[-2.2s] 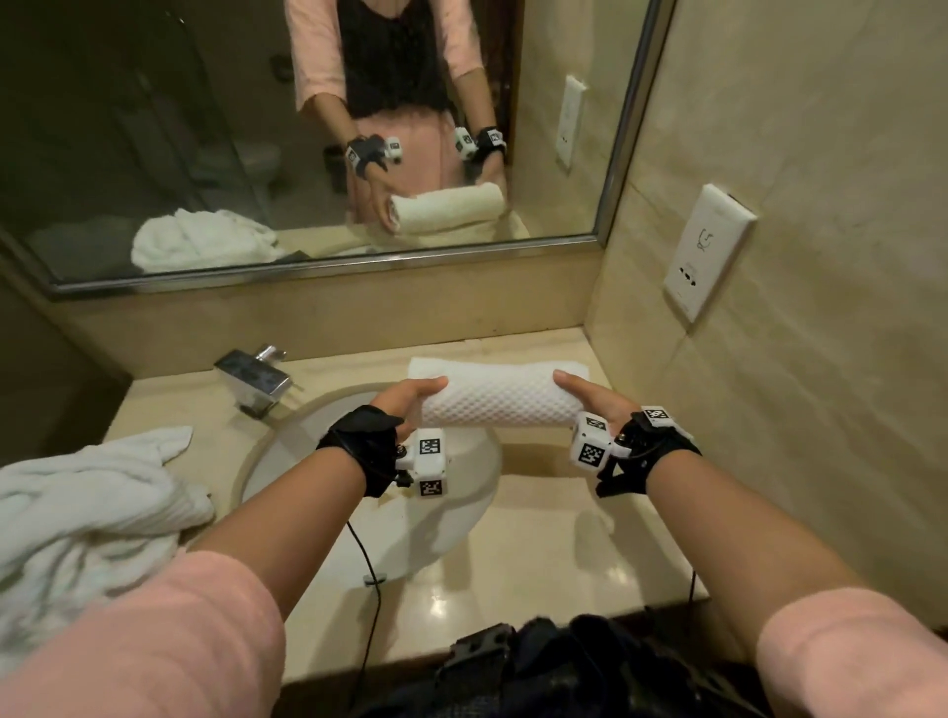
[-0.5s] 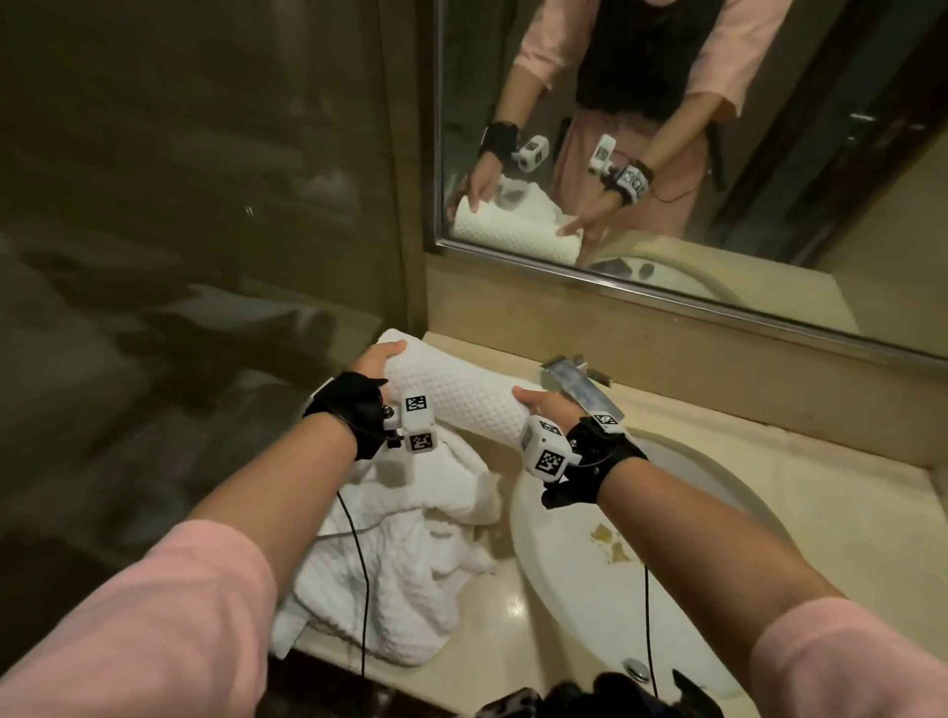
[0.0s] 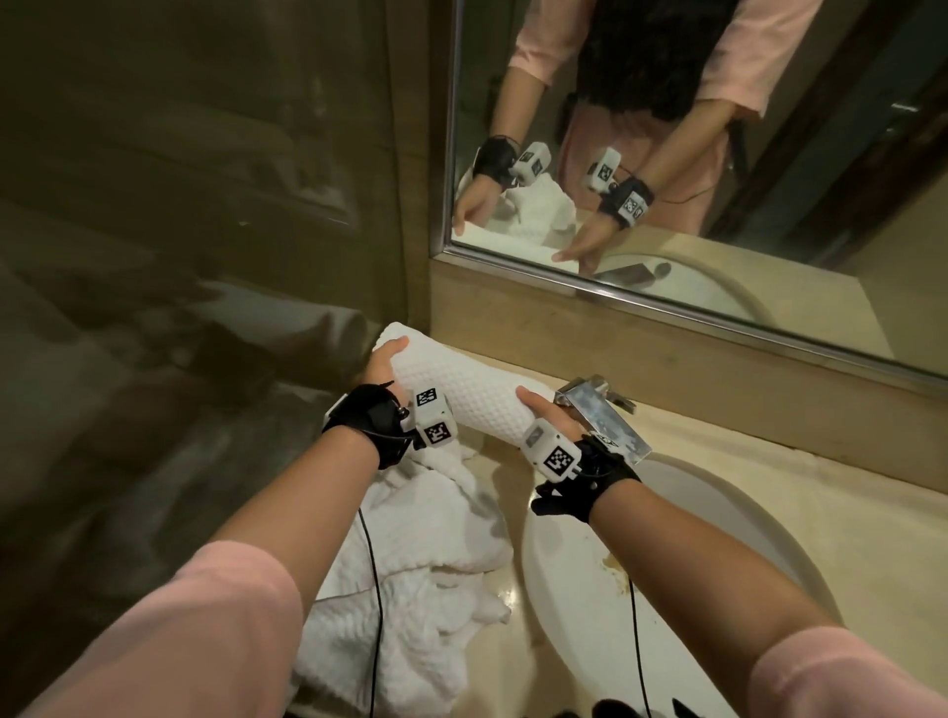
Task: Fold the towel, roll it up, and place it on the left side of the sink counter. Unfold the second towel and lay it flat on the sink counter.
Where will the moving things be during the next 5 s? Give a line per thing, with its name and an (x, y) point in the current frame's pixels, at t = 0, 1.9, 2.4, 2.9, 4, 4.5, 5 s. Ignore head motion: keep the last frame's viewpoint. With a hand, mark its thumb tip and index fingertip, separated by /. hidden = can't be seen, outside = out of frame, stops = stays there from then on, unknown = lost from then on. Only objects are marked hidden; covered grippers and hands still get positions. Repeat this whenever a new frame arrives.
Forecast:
rolled white towel: (465, 388) (449, 374) stops
white embossed towel: (415, 555) (415, 555) (394, 568) (405, 546) hidden hidden hidden
left hand: (416, 342)/(424, 353) (401, 373)/(395, 376) (375, 410)/(389, 421) (357, 432)/(399, 409) outside unknown

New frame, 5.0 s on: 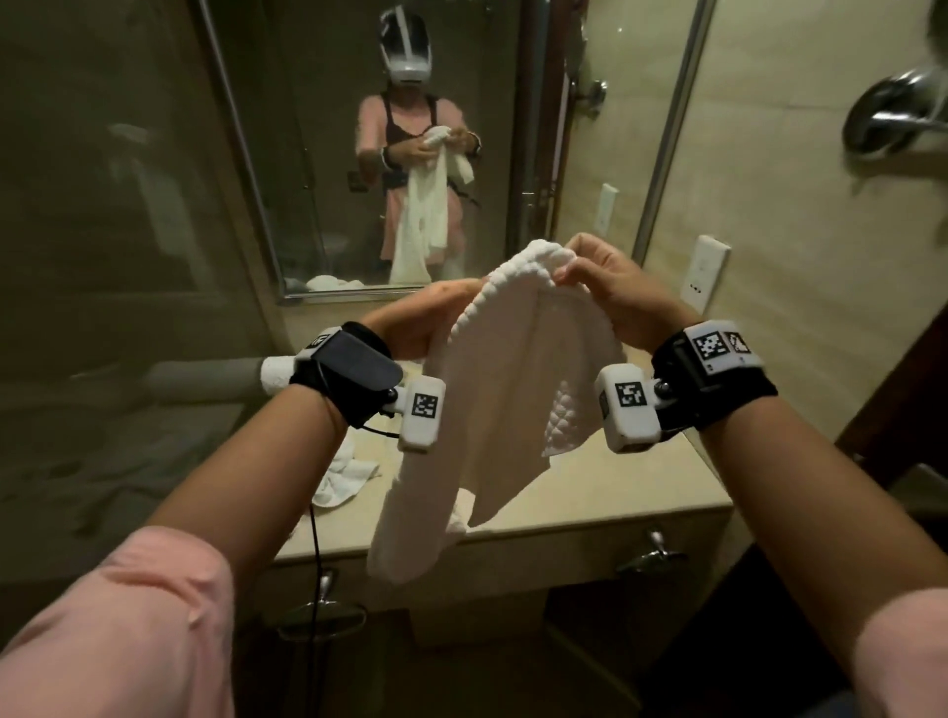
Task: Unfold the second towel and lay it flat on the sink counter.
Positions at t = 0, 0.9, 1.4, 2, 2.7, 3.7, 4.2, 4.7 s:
white embossed towel: (496, 400) (593, 417) (600, 460) (609, 492) (597, 462) (575, 492) (559, 515) (558, 507)
left hand: (496, 286)/(517, 303) (605, 258)/(618, 267) (567, 315)/(574, 327) (572, 342)/(593, 355) (627, 294)/(639, 314) (493, 337)/(510, 354) (483, 368)/(502, 385) (464, 377)/(489, 394)
right hand: (547, 274)/(562, 267) (642, 369)/(625, 381) (660, 334)/(661, 347) (647, 350)/(647, 364) (640, 487)/(630, 476) (699, 489)/(698, 458) (732, 480)/(732, 494) (747, 461)/(722, 443)

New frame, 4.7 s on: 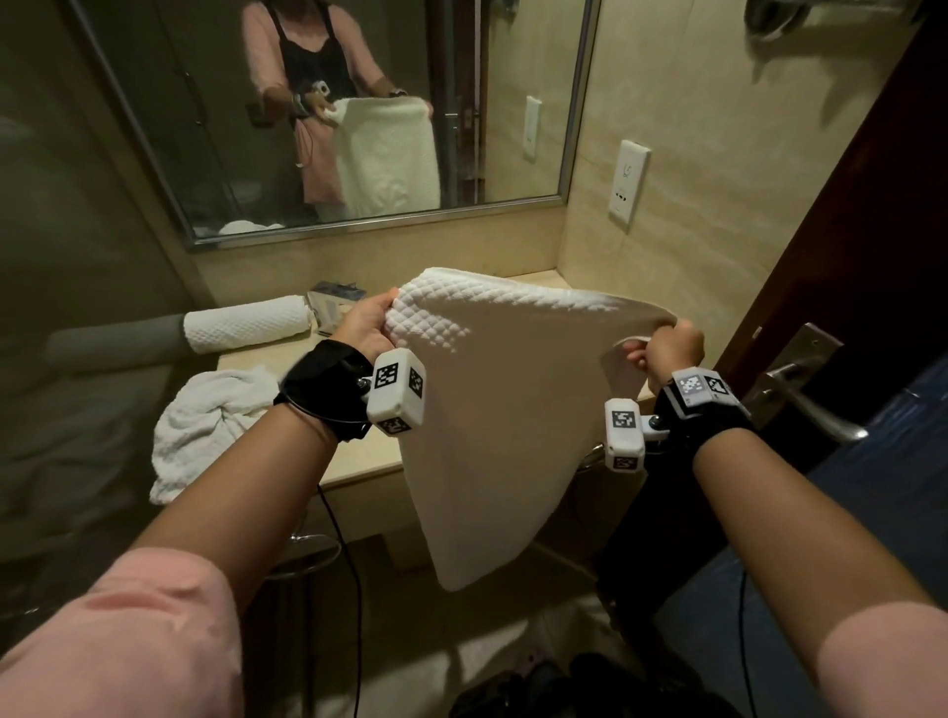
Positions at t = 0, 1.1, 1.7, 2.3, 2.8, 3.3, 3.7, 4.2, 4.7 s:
white embossed towel: (507, 407) (525, 322) (514, 326) (512, 356) (513, 364) (510, 371) (508, 370) (512, 361) (514, 349)
left hand: (401, 293)/(428, 306) (408, 220)/(401, 224) (410, 226)/(396, 234) (411, 275)/(406, 285) (418, 294)/(406, 298) (418, 302)/(412, 306) (412, 308)/(403, 314) (401, 282)/(391, 283) (403, 278)/(399, 280)
right hand: (670, 342)/(649, 330) (617, 186)/(620, 169) (568, 202)/(562, 187) (546, 253)/(547, 259) (559, 259)/(557, 262) (527, 280)/(549, 277) (530, 297)/(530, 291) (555, 251)/(560, 254) (550, 243)/(554, 237)

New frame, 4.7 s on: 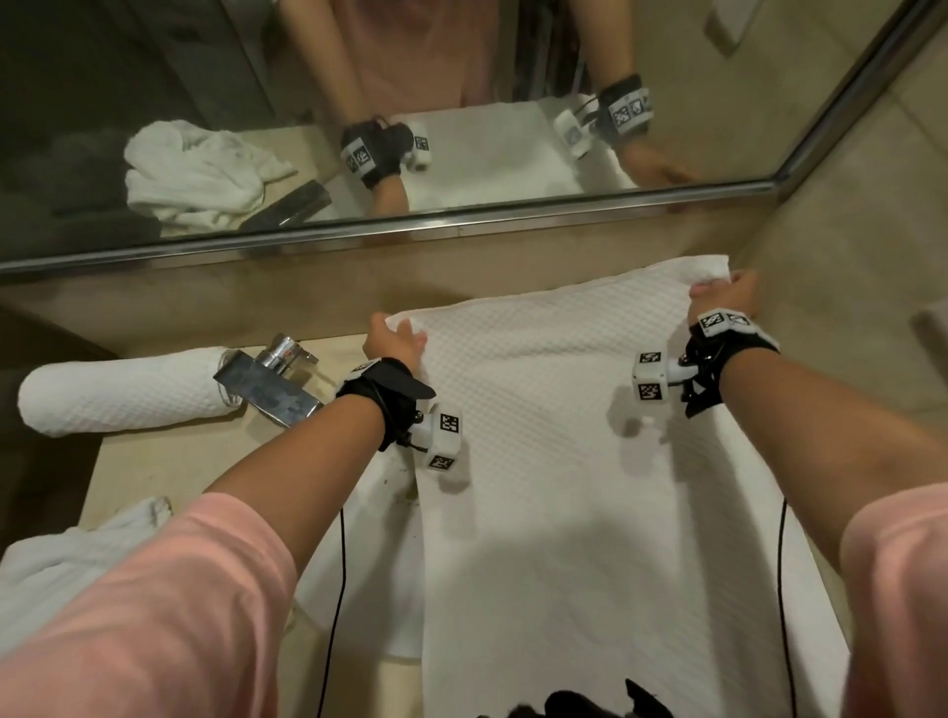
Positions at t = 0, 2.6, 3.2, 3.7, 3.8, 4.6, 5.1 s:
white embossed towel: (585, 489) (583, 493) (584, 512) stops
left hand: (407, 322)/(400, 322) (436, 564)/(433, 581) (422, 594)/(421, 614) (417, 556)/(412, 545) (412, 531)/(407, 519) (413, 390)/(408, 386) (408, 372)/(409, 371)
right hand: (712, 286)/(726, 277) (775, 648)/(783, 613) (786, 689)/(788, 662) (743, 565)/(769, 539) (734, 547)/(759, 521) (655, 414)/(676, 384) (625, 404)/(648, 366)

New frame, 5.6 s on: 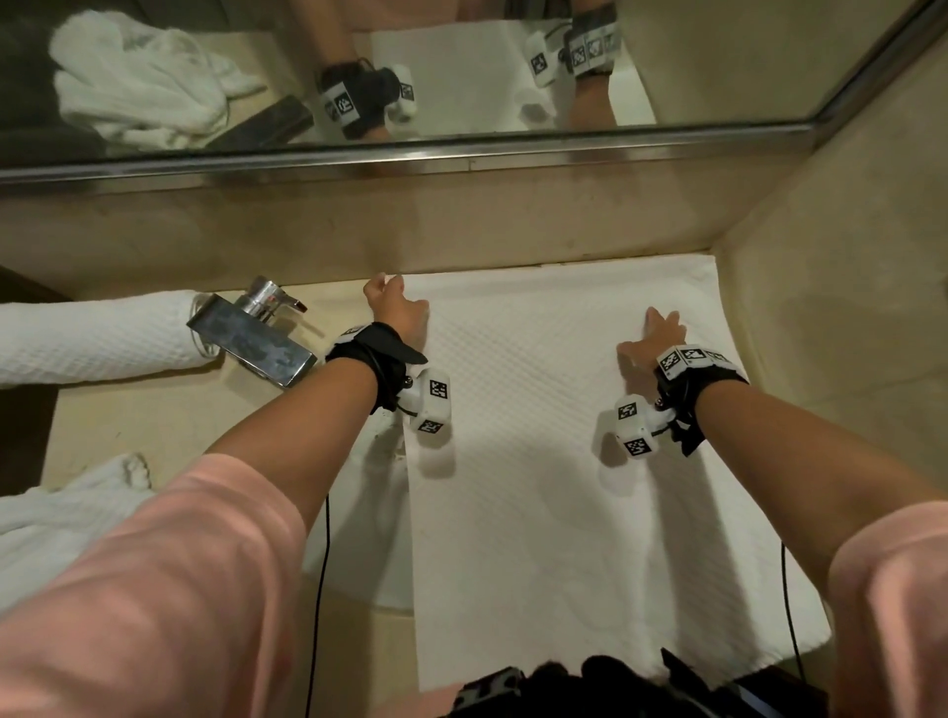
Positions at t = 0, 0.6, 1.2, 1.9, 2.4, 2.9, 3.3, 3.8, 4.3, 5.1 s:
white embossed towel: (575, 459) (583, 472) (583, 472) (595, 480) (601, 529) (598, 494) (599, 497) (596, 474) (586, 476) (577, 466)
left hand: (417, 302)/(406, 292) (418, 338)/(418, 319) (417, 495)/(420, 502) (430, 678)/(432, 706) outside/(418, 706) outside/(452, 717) outside outside outside outside
right hand: (626, 352)/(654, 313) (642, 367)/(654, 352) (706, 489)/(693, 476) (731, 661)/(751, 644) outside (786, 682)/(770, 654) unknown

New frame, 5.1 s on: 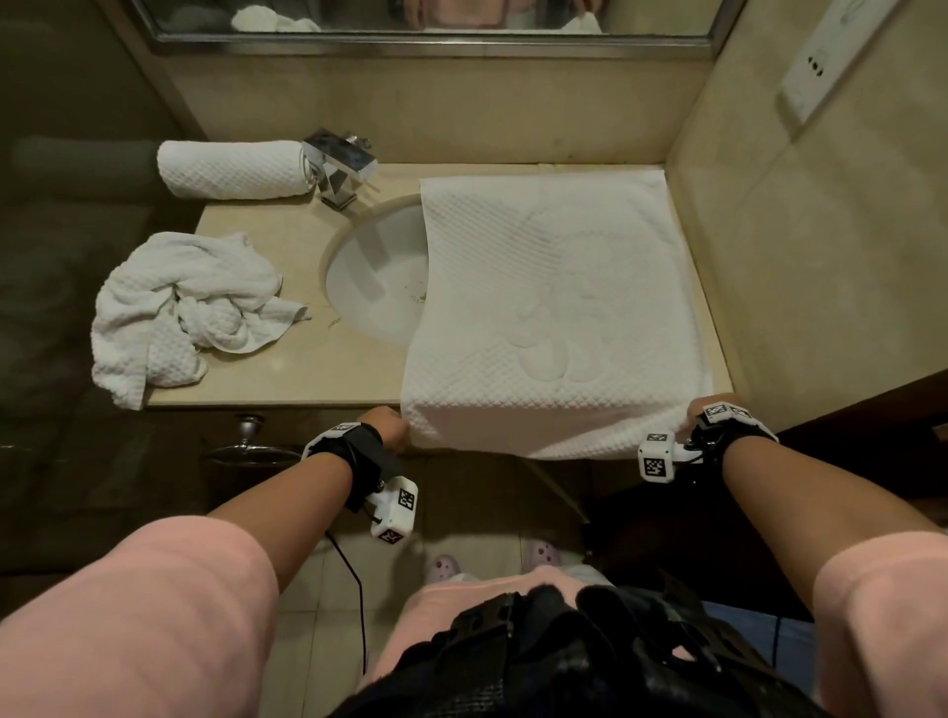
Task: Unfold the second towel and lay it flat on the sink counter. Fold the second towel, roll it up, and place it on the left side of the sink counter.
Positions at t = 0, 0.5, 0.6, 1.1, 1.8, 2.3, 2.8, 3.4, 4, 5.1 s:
white embossed towel: (555, 308) (563, 307) (563, 307) (563, 307) (563, 307) (563, 307) (564, 312) (562, 310) (569, 308) (600, 303)
left hand: (401, 434)/(404, 448) (395, 401)/(399, 409) (391, 383)/(394, 389) (380, 304)/(381, 305) (400, 254)/(401, 253) (418, 265)/(420, 272) (426, 273)/(436, 284) (438, 292)/(446, 302) (458, 284)/(457, 285) (552, 158)/(519, 162)
right hand: (677, 425)/(687, 434) (653, 362)/(665, 355) (637, 348)/(648, 343) (560, 303)/(557, 303) (470, 295)/(481, 302) (419, 315)/(450, 329) (405, 334)/(461, 327) (399, 334)/(436, 347) (416, 326)/(455, 338) (578, 295)/(576, 341)

